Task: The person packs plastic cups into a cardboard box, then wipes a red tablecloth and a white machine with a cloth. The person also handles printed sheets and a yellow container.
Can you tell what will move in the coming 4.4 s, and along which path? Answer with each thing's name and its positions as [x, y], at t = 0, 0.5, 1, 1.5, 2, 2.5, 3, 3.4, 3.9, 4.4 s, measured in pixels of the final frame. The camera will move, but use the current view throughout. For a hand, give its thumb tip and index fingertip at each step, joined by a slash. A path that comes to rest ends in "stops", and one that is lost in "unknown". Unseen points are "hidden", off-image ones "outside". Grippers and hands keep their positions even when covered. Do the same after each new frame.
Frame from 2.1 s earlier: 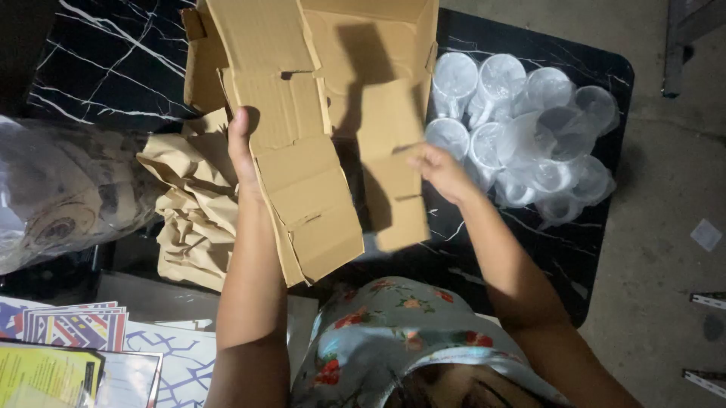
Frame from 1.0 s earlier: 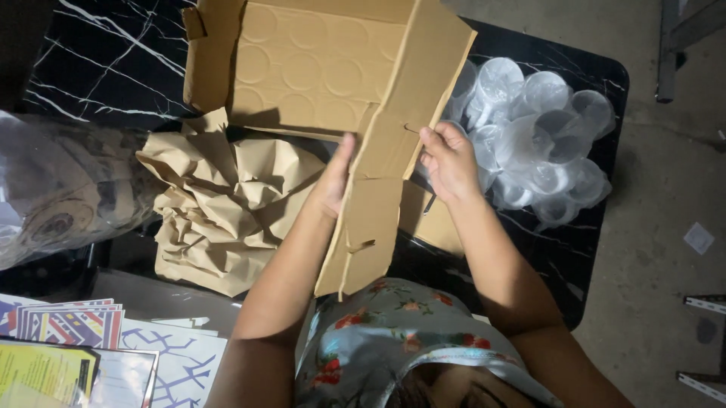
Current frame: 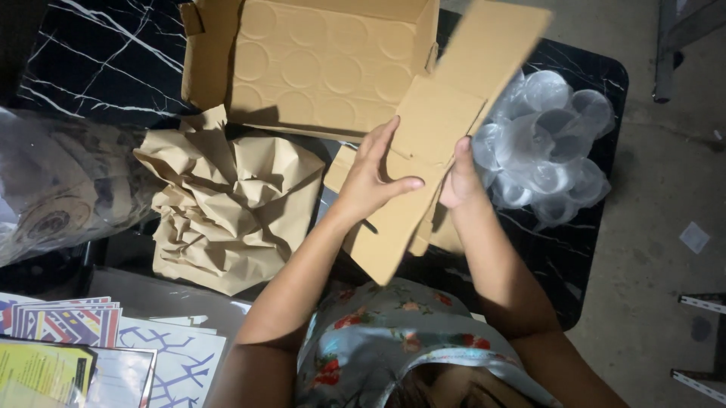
long slotted cardboard divider: [467, 102] [455, 80] [449, 120] [391, 123] [409, 200] [412, 208] stops
short slotted cardboard divider: [414, 176] [408, 170] [370, 142] [257, 94] [207, 99] [330, 120] [397, 187] [395, 198] stops
left hand: [421, 188]/[395, 118] [395, 152]/[400, 149] [349, 130]/[357, 128] [243, 114]/[255, 115] [184, 139]/[179, 120] [298, 135]/[302, 123] [348, 172]/[332, 155] [351, 189]/[337, 160] [465, 182]/[466, 154] [531, 174]/[535, 149]
right hand: [468, 141]/[426, 118] [465, 139]/[426, 118] [481, 120]/[454, 112] [423, 170]/[422, 161] [382, 215]/[377, 183] [427, 157]/[418, 149] [450, 206]/[455, 195] [544, 202]/[535, 205] [560, 153]/[559, 148] [562, 156]/[550, 144]

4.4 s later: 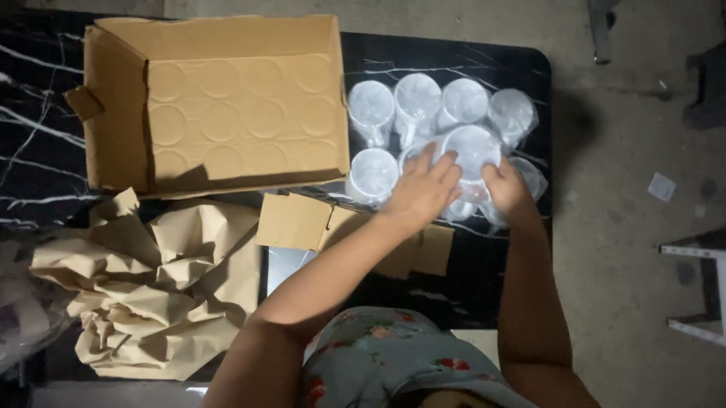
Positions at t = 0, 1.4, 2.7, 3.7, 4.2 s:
plastic-wrapped white mug: [467, 156] [368, 113] [308, 68] stops
plastic-wrapped white mug: [525, 182] [525, 182] [525, 182] [525, 182] [507, 192]
left hand: [458, 193]/[456, 169] [312, 204]/[311, 190] [305, 203]/[308, 187] [300, 205]/[310, 189] [305, 207]/[310, 193]
right hand: [488, 166]/[476, 154] [372, 146]/[366, 91] [292, 87]/[292, 38] [460, 176]/[477, 151] [485, 210]/[512, 160]

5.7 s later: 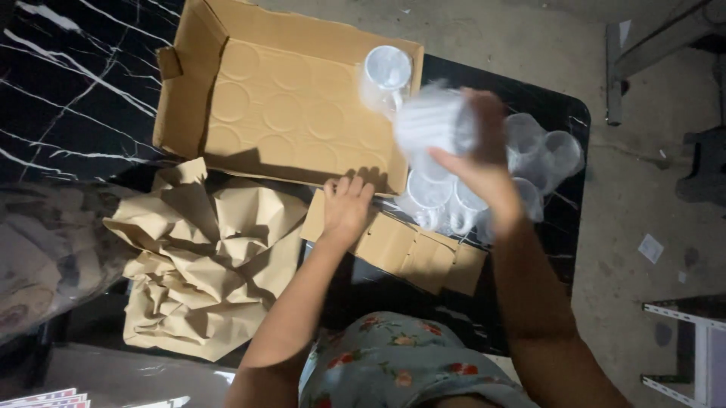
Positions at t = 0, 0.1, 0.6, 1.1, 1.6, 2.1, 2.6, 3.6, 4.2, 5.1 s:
plastic-wrapped white mug: [437, 125] [400, 120] [365, 119] [366, 117] stops
plastic-wrapped white mug: [520, 202] [520, 202] [520, 202] [520, 202] [520, 202] [520, 202] [508, 205] [415, 135] [357, 165] [358, 161]
left hand: [374, 207]/[369, 189] [375, 208]/[371, 190] [372, 207]/[368, 193] [370, 207]/[366, 193] [359, 199]/[364, 189] [361, 196]/[364, 186] [365, 195]/[365, 188] [380, 174]/[358, 136] [345, 175]/[332, 143] [346, 163]/[325, 145]
right hand: [432, 151]/[465, 91] [397, 144]/[422, 85] [358, 144]/[352, 92] [354, 140]/[355, 92] [363, 152]/[362, 118] [507, 197]/[526, 172] [485, 213]/[514, 174] [407, 170]/[435, 119] [355, 194]/[339, 153] [386, 181]/[390, 152]

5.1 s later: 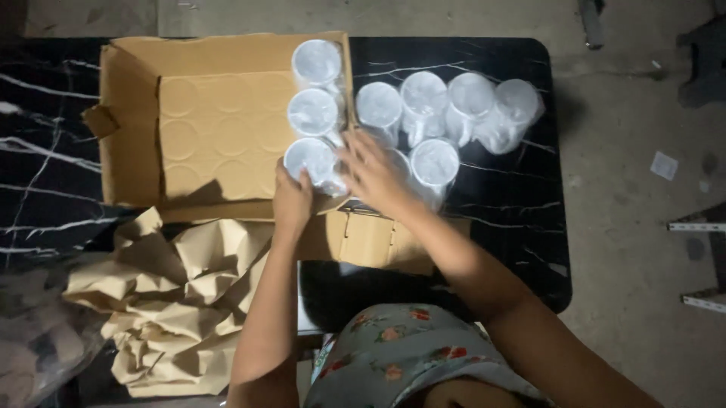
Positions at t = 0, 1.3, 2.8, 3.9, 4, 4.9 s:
plastic-wrapped white mug: [388, 169] [389, 175] [243, 91] [267, 68] stops
left hand: [304, 169]/[281, 156] [412, 188]/[407, 152] [274, 98]/[236, 60] [294, 73]/[256, 39] [295, 74]/[258, 40] [446, 173]/[434, 144]
right hand: [345, 177]/[339, 148] [419, 184]/[427, 139] [415, 171]/[428, 139] [413, 171]/[426, 139] [412, 172]/[426, 140] [432, 163]/[450, 135]

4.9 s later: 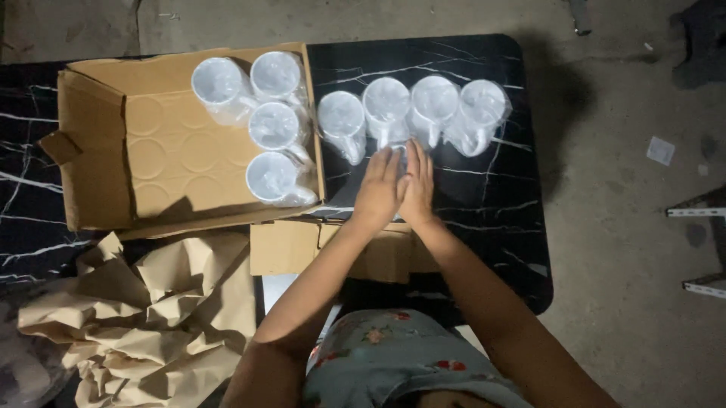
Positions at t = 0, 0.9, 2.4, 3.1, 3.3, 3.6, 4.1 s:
plastic-wrapped white mug: [397, 172] [407, 168] [195, 135] [227, 130] [226, 128] [221, 135] [221, 135]
plastic-wrapped white mug: [480, 110] [480, 111] [434, 176] [431, 180] [428, 179] stops
left hand: [408, 178]/[395, 150] [425, 190]/[422, 145] [223, 133]/[163, 109] [255, 133]/[214, 101] [256, 133]/[218, 104] [360, 168]/[350, 141] [440, 201]/[432, 155]
right hand: [395, 169]/[410, 140] [456, 127]/[478, 75] [421, 176]/[437, 144] [421, 177]/[434, 146] [419, 177]/[433, 145] [418, 168]/[431, 143] [437, 157]/[427, 147]

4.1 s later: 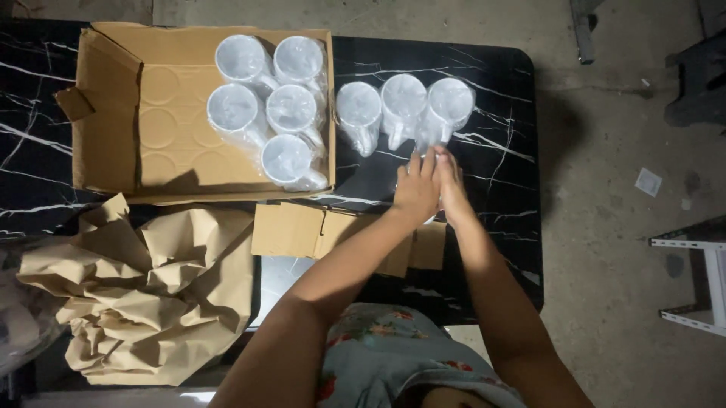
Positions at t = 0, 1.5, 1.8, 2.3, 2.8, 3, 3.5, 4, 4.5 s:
plastic-wrapped white mug: [431, 179] [151, 149] [203, 156] [222, 161] [228, 162] [221, 167] stops
plastic-wrapped white mug: [448, 107] [444, 110] [443, 111] [440, 118] [429, 149] [416, 167] [379, 180] [340, 173] [152, 121]
left hand: [443, 201]/[440, 155] [198, 151]/[119, 116] [234, 159]/[179, 130] [252, 162]/[206, 135] [259, 169]/[217, 137] [263, 162]/[224, 139] [383, 199]/[354, 163] [323, 177]/[305, 145] [144, 132]/[102, 133]
right hand: [446, 156]/[436, 147] [429, 122]/[459, 68] [426, 122]/[459, 74] [425, 129]/[447, 81] [418, 157]/[439, 108] [407, 177]/[424, 129] [372, 206]/[380, 164] [353, 206]/[374, 146] [298, 206]/[289, 173]

